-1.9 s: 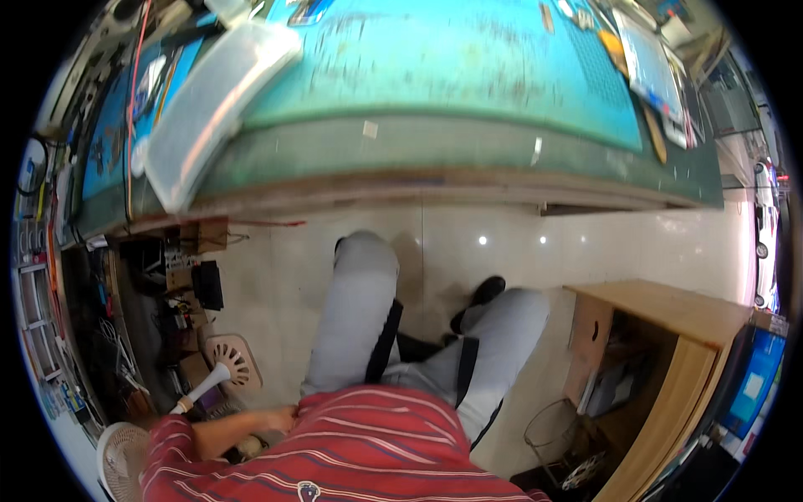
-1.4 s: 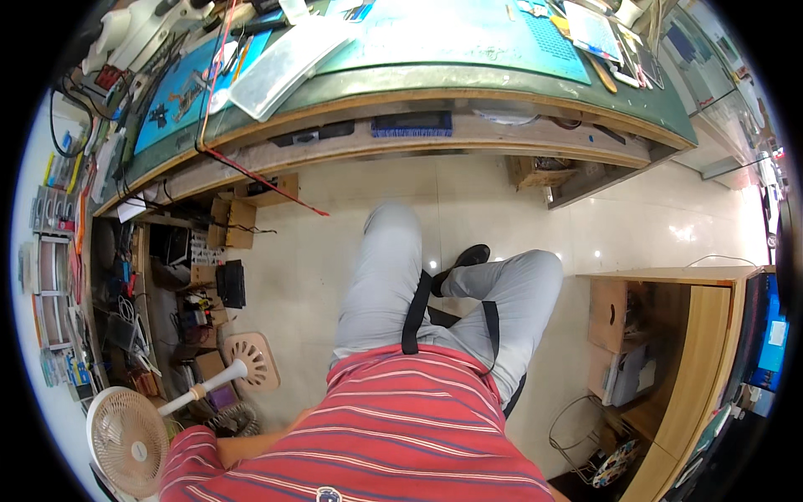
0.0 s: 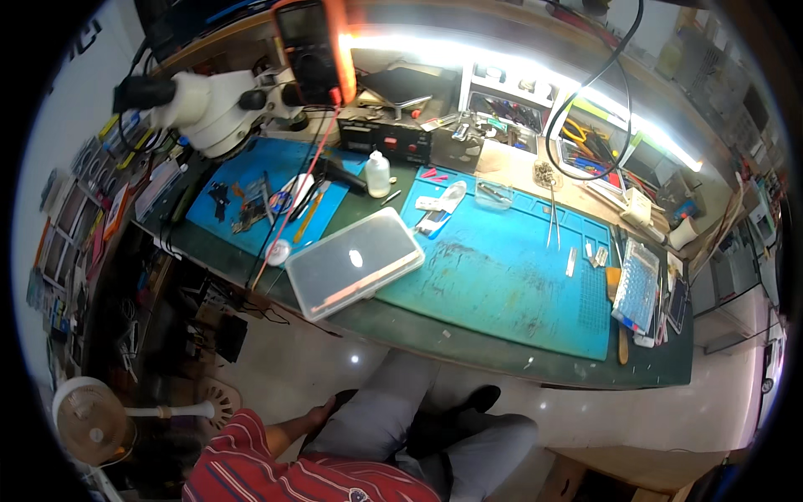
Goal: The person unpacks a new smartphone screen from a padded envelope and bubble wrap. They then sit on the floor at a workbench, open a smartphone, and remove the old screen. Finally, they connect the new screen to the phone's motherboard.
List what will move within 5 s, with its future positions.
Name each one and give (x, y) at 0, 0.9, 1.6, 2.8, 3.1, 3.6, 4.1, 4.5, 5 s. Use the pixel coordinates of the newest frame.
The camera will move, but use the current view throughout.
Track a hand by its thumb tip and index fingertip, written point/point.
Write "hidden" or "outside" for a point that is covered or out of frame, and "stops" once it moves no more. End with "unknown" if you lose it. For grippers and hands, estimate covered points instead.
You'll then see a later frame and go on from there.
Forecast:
clear plastic hinged box: (355, 262) (392, 279) (386, 288) (395, 259) (395, 259) (398, 261) (388, 259) stops
black phone back cover: hidden hidden (392, 283) (379, 242) (524, 230) (558, 197) (533, 161) stops
old copper-backed phone screen: (364, 285) (394, 298) (385, 291) (385, 291) (385, 291) (385, 291) (383, 286) (378, 290) (427, 237)
left hand: (333, 401)/(335, 410) (372, 325)/(369, 243) (359, 258)/(358, 209) (327, 240)/(328, 217) (328, 239)/(327, 213) (362, 309)/(371, 267) (351, 323)/(348, 255) (352, 329)/(352, 253) (344, 283)/(333, 218)
right hand: (475, 467)/(472, 468) (409, 307)/(406, 319) (441, 306)/(450, 288) (462, 257)/(453, 238) (583, 265)/(581, 241) (584, 217)/(593, 210) (437, 313)/(444, 266) (441, 313)/(449, 264) (477, 243)/(474, 239)

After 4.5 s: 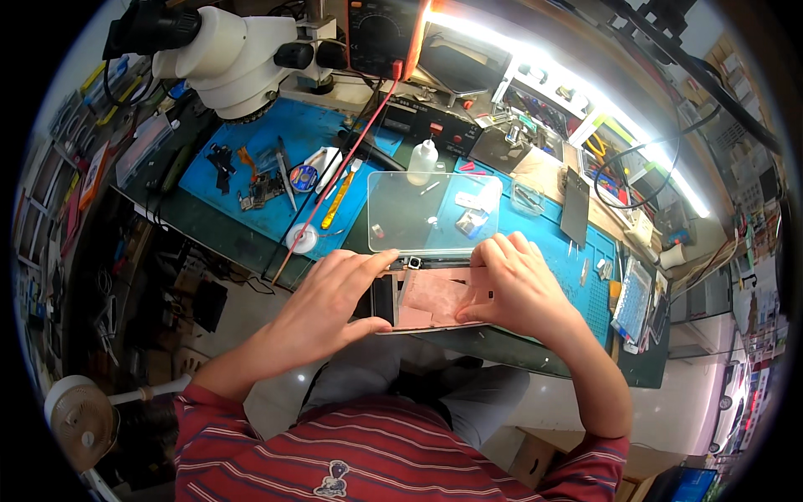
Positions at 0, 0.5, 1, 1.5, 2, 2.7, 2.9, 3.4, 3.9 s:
clear plastic hinged box: (430, 259) (438, 262) (439, 258) (434, 258) (437, 260) (437, 269) (449, 261) stops
old copper-backed phone screen: (430, 297) (491, 251) (578, 218) stops
opened smartphone chassis: hidden (439, 289) (439, 289) (438, 287) (437, 288) (432, 311) (435, 300) (436, 310) (440, 308)
black motherboard cover plate: hidden (393, 289) (393, 289) hidden hidden (391, 306) stops
black phone part with pink sticker: hidden (433, 300) (433, 300) (432, 301) (430, 294) (433, 314) (435, 314) (440, 314) (444, 315)
left hand: (385, 330)/(394, 250) (389, 286)/(380, 211) (396, 314)/(407, 256) (388, 323)/(415, 256) (386, 311)/(412, 257) (393, 328)/(398, 253) (397, 301)/(400, 244) (385, 319)/(411, 277) (387, 290)/(420, 266)
right hand: (469, 313)/(482, 265) (519, 253)/(510, 245) (584, 227)/(586, 227) (470, 305)/(473, 269) (471, 316)/(461, 278) (478, 315)/(468, 290) (478, 309)/(475, 294) (487, 310)/(476, 293) (487, 309)/(479, 291)

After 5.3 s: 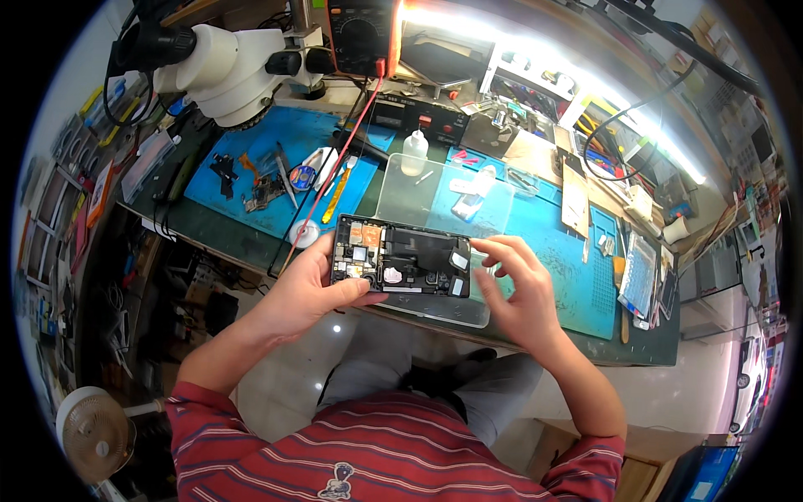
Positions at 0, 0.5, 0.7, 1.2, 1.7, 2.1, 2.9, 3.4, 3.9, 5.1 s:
clear plastic hinged box: (442, 226) (442, 226) (442, 226) (442, 226) (442, 226) (442, 226) (442, 226) (442, 226) (442, 226) (350, 219)
opened smartphone chassis: (401, 257) (398, 250) (396, 247) (389, 239) (381, 225) (370, 215) (399, 247) (385, 233) (427, 289) (531, 289)
black motherboard cover plate: hidden hidden hidden (388, 276) (388, 276) (388, 276) (388, 276) (388, 276) hidden (310, 273)
small board with flex cable: (458, 270) (454, 262) (452, 260) (440, 288) (449, 285) (454, 266) (412, 297) (412, 297) hidden (346, 289)
black phone part with pink sticker: (403, 276) (401, 269) (400, 266) (392, 258) (383, 245) (371, 235) (411, 268) (428, 278) hidden (361, 250)
left hand: (368, 281)/(372, 238) (366, 280)/(364, 223) (364, 279)/(360, 216) (355, 270)/(353, 221) (346, 258)/(340, 207) (332, 250)/(326, 202) (369, 278)/(366, 226) (354, 264)/(350, 220) (372, 306)/(390, 258) (284, 229)/(293, 224)
right hand: (474, 280)/(477, 241) (454, 289)/(466, 245) (450, 285)/(464, 240) (469, 295)/(469, 287) (485, 277)/(490, 271) (476, 284)/(471, 279) (429, 279)/(440, 261) (454, 280)/(459, 279) (520, 278)/(493, 270) (561, 322)/(558, 307)

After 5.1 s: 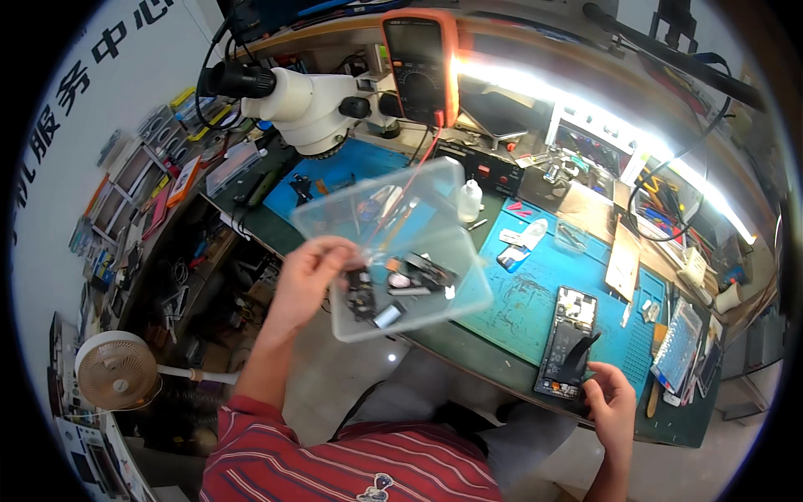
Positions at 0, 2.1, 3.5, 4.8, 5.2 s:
clear plastic hinged box: (395, 251) (310, 202) stops
opened smartphone chassis: (567, 345) (553, 340) stops
left hand: (342, 250)/(352, 247) (535, 338)/(542, 331) (535, 329)/(541, 320) (507, 355)/(540, 313) (505, 357)/(539, 315)
right hand: (590, 383)/(590, 368) (583, 356)/(590, 349) (593, 357)/(599, 349) (634, 368)/(642, 347) (652, 369)/(662, 351)

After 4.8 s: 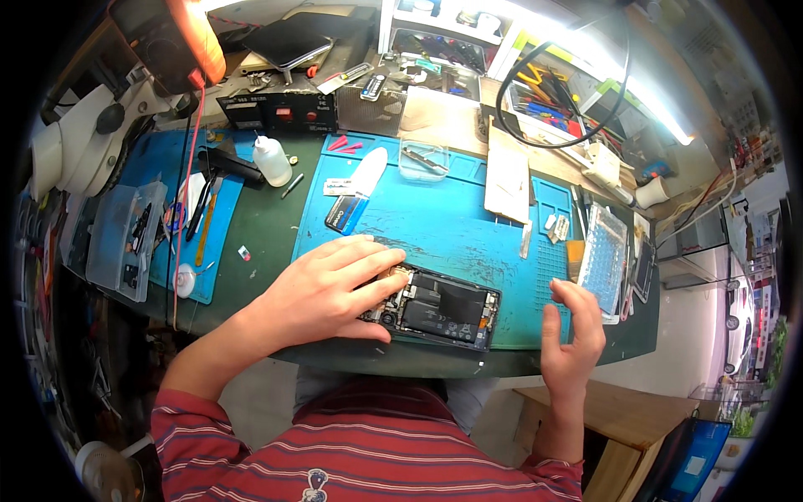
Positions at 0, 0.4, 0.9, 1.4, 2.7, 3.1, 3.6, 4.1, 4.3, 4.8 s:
bubble wrap sleeve: (604, 261) (603, 250) (600, 257) (625, 267) (530, 287) (538, 294) (547, 289) (554, 236) (581, 239) (616, 270)
new blue-backed phone screen: (604, 266) (603, 254) (599, 262) (626, 274) (535, 295) (544, 304) (556, 330) (596, 363) (617, 367) (601, 366)
left hand: (381, 335)/(403, 277) (379, 338)/(404, 279) (381, 329)/(401, 270) (420, 368)/(422, 285) (474, 256)/(515, 210) (482, 272)/(524, 210) (518, 250)/(549, 221) (549, 208)/(555, 186) (585, 213)/(564, 181) (596, 372)/(591, 343)
right hand: (552, 307)/(557, 283) (577, 301)/(585, 279) (598, 287)/(618, 271) (629, 303)/(632, 282) (552, 334)/(552, 317) (554, 336)/(547, 328) (567, 354)/(562, 333) (607, 385)/(604, 369) (617, 394)/(619, 379) (593, 394)/(599, 373)

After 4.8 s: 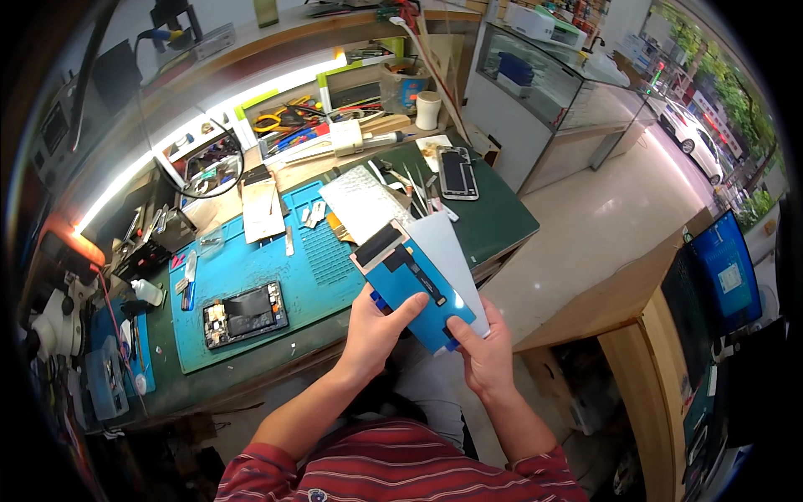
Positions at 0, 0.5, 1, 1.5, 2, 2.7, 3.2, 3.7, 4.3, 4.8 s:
bubble wrap sleeve: (360, 203) (343, 203) (330, 202) (444, 179) (438, 172) stops
new blue-backed phone screen: (413, 286) (357, 307) (337, 297) (349, 287) (337, 271) (343, 286) (310, 281) (292, 262) (282, 322) (269, 304)
white protective sheet: (445, 257) (384, 209) (376, 203) (452, 179) (441, 170) stops
left hand: (423, 295)/(411, 274) (360, 311)/(346, 284) (341, 305)/(330, 276) (344, 294)/(344, 271) (312, 287)/(326, 272) (327, 344)/(346, 316) (265, 355)/(245, 327) (318, 366)/(281, 321) (261, 365)/(265, 351) (227, 333)/(220, 322)
right hand: (457, 316)/(459, 293) (424, 209)/(417, 201) (396, 201)/(404, 194) (476, 180)/(485, 182) (349, 270)/(343, 258) (346, 296)/(330, 251) (297, 311)/(317, 245) (276, 304)/(307, 225) (304, 367)/(264, 307) (316, 329)/(278, 287)

